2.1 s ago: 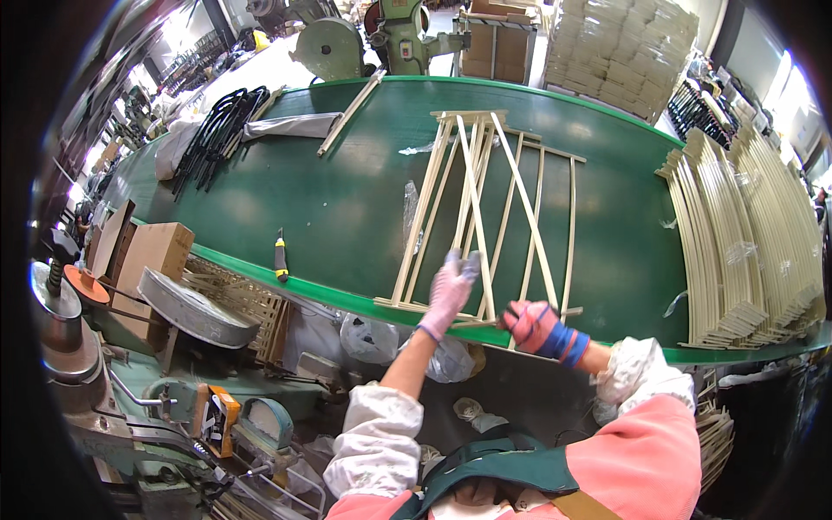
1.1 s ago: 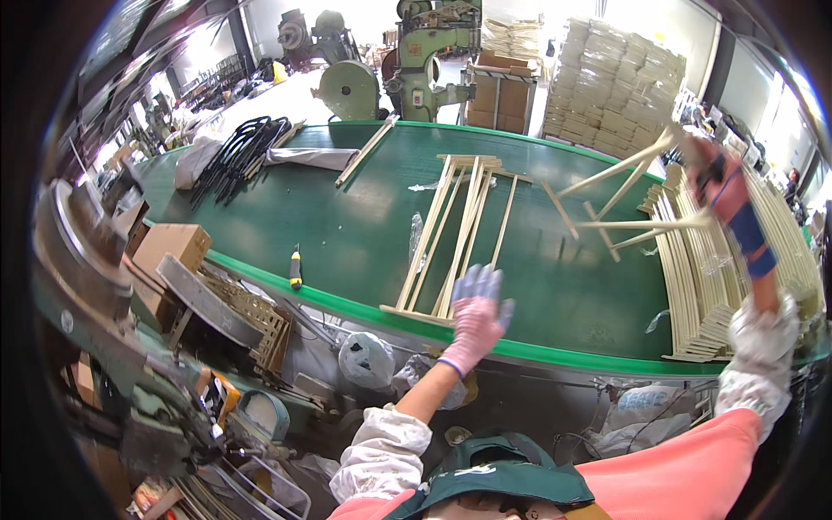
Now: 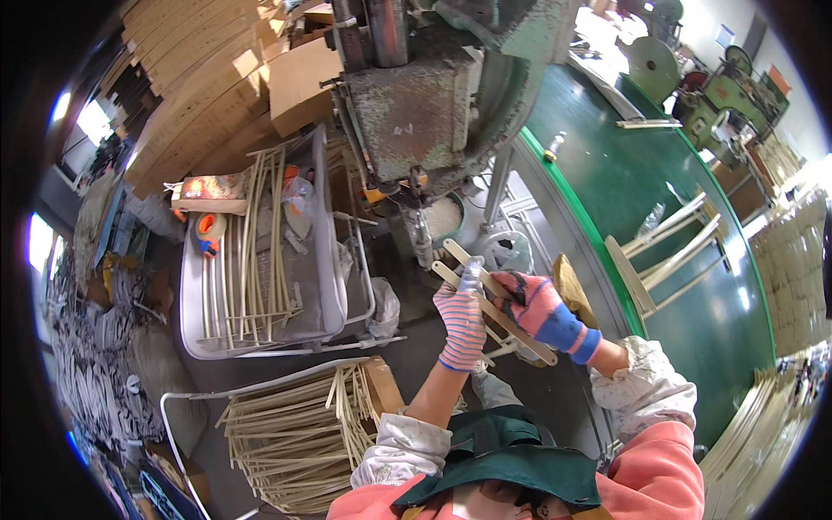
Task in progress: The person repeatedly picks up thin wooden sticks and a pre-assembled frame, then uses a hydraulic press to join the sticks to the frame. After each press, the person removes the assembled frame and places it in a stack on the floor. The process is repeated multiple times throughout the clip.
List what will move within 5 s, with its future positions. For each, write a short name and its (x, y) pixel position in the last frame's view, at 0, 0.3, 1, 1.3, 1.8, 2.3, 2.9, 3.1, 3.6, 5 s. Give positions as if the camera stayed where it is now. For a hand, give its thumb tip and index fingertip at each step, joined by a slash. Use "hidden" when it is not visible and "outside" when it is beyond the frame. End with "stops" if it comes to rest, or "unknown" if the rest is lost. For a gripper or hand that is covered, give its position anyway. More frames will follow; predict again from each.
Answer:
cream two-rod frame: (484, 316) (457, 281) (463, 295) (426, 302) (375, 319) (360, 345) (433, 417) (450, 392) (440, 321) (402, 269)
cream two-rod frame: (504, 302) (467, 258) (466, 268) (461, 268) (474, 253) (460, 243) (460, 243) (460, 243) (460, 243) (486, 261)
left hand: (471, 265)/(472, 264) (436, 233)/(442, 236) (436, 251)/(444, 254) (410, 253)/(417, 247) (356, 258)/(361, 268) (257, 339)/(260, 314) (322, 514)/(326, 511) (344, 472)/(327, 467) (410, 274)/(429, 287) (411, 276)/(408, 281)
right hand: (504, 301)/(491, 278) (470, 265)/(455, 244) (443, 232)/(434, 229) (444, 225)/(433, 220) (424, 219)/(421, 222) (452, 308)/(439, 289) (497, 296)/(494, 306) (512, 294)/(504, 305) (485, 277)/(472, 249) (454, 244)/(427, 216)

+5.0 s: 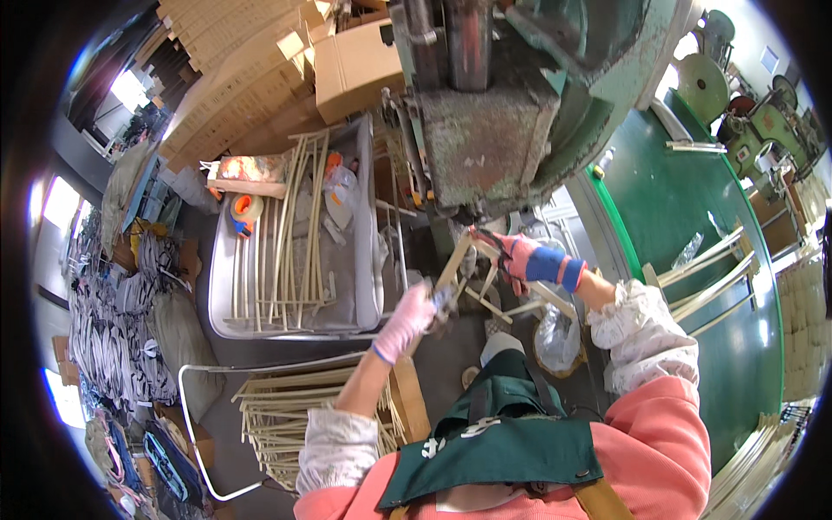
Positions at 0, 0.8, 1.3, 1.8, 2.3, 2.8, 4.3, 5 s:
cream two-rod frame: (445, 279) (440, 271) (399, 311) (408, 331) (464, 387) (475, 324) (466, 315) (461, 310)
cream two-rod frame: (530, 286) (509, 266) (496, 351) (411, 300) (539, 313) (521, 277) (508, 286) (509, 289)
left hand: (453, 288)/(449, 292) (428, 276)/(424, 297) (404, 319)/(383, 324) (232, 369)/(244, 376) (486, 344)/(488, 327) (468, 252)/(475, 256) (460, 275)/(453, 255) (458, 254)/(459, 235)
right hand: (499, 261)/(475, 229) (524, 265)/(521, 273) (561, 289)/(545, 285) (577, 250)/(569, 244) (518, 313)/(510, 301) (515, 258)/(506, 252) (477, 240)/(469, 233) (476, 231)/(464, 250)

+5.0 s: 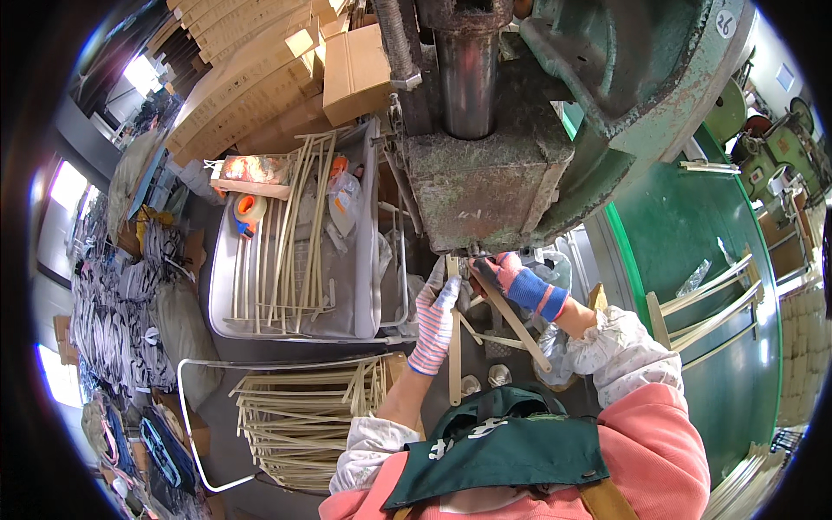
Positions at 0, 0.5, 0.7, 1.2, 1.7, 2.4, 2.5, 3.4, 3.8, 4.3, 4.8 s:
cream two-rod frame: (456, 338) (448, 330) (444, 330) (426, 328) (437, 326) (436, 301) (437, 298) (421, 345) (420, 420) outside (350, 472)
cream two-rod frame: (507, 318) (502, 321) (499, 325) (487, 329) (493, 327) (509, 294) (508, 292) (513, 338) (521, 396) (462, 501) (343, 451)
left hand: (457, 281)/(459, 261) (461, 277)/(465, 263) (461, 279)/(465, 265) (468, 275)/(472, 274) (461, 290)/(455, 263) (421, 316)/(420, 330) (421, 316)/(420, 330) (410, 367)/(388, 355) (399, 441)/(380, 431) (462, 494)/(416, 500) (351, 451)/(343, 454)
right hand: (478, 255)/(465, 272) (473, 271)/(469, 267) (479, 272)/(466, 266) (474, 269)/(464, 278) (479, 319)/(486, 271) (526, 293)/(525, 295) (526, 293)/(525, 295) (538, 354)/(543, 342) (552, 390)/(561, 373) (624, 503)/(610, 446) (465, 451)/(461, 445)

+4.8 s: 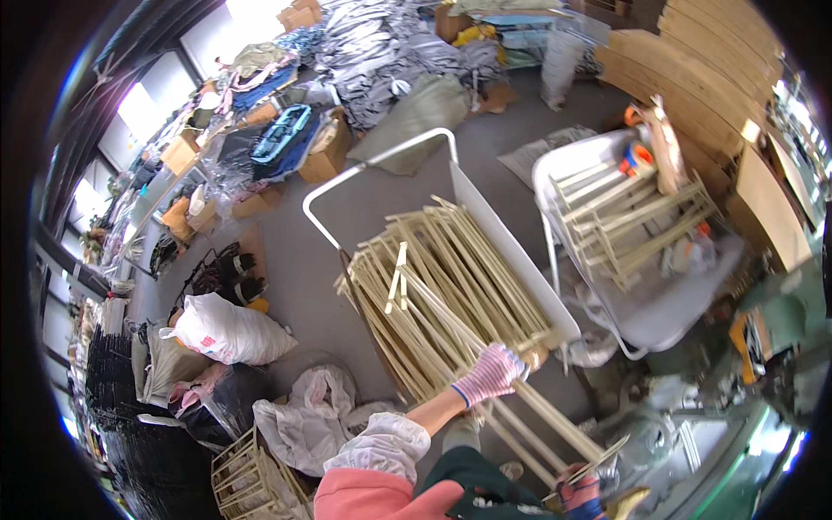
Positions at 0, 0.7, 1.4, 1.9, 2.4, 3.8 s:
cream two-rod frame: (474, 383) (384, 333) hidden hidden hidden hidden
cream two-rod frame: (501, 368) (397, 324) hidden hidden hidden hidden
cream two-rod frame: outside outside outside outside hidden (680, 433)
cream two-rod frame: outside outside outside hidden hidden (693, 465)
left hand: (516, 379)/(511, 373) (414, 338)/(406, 322) (468, 345)/(460, 331) (605, 432)/(618, 416) unknown
right hand: (561, 478)/(565, 471) (427, 414)/(422, 419) (584, 478)/(591, 479) outside unknown

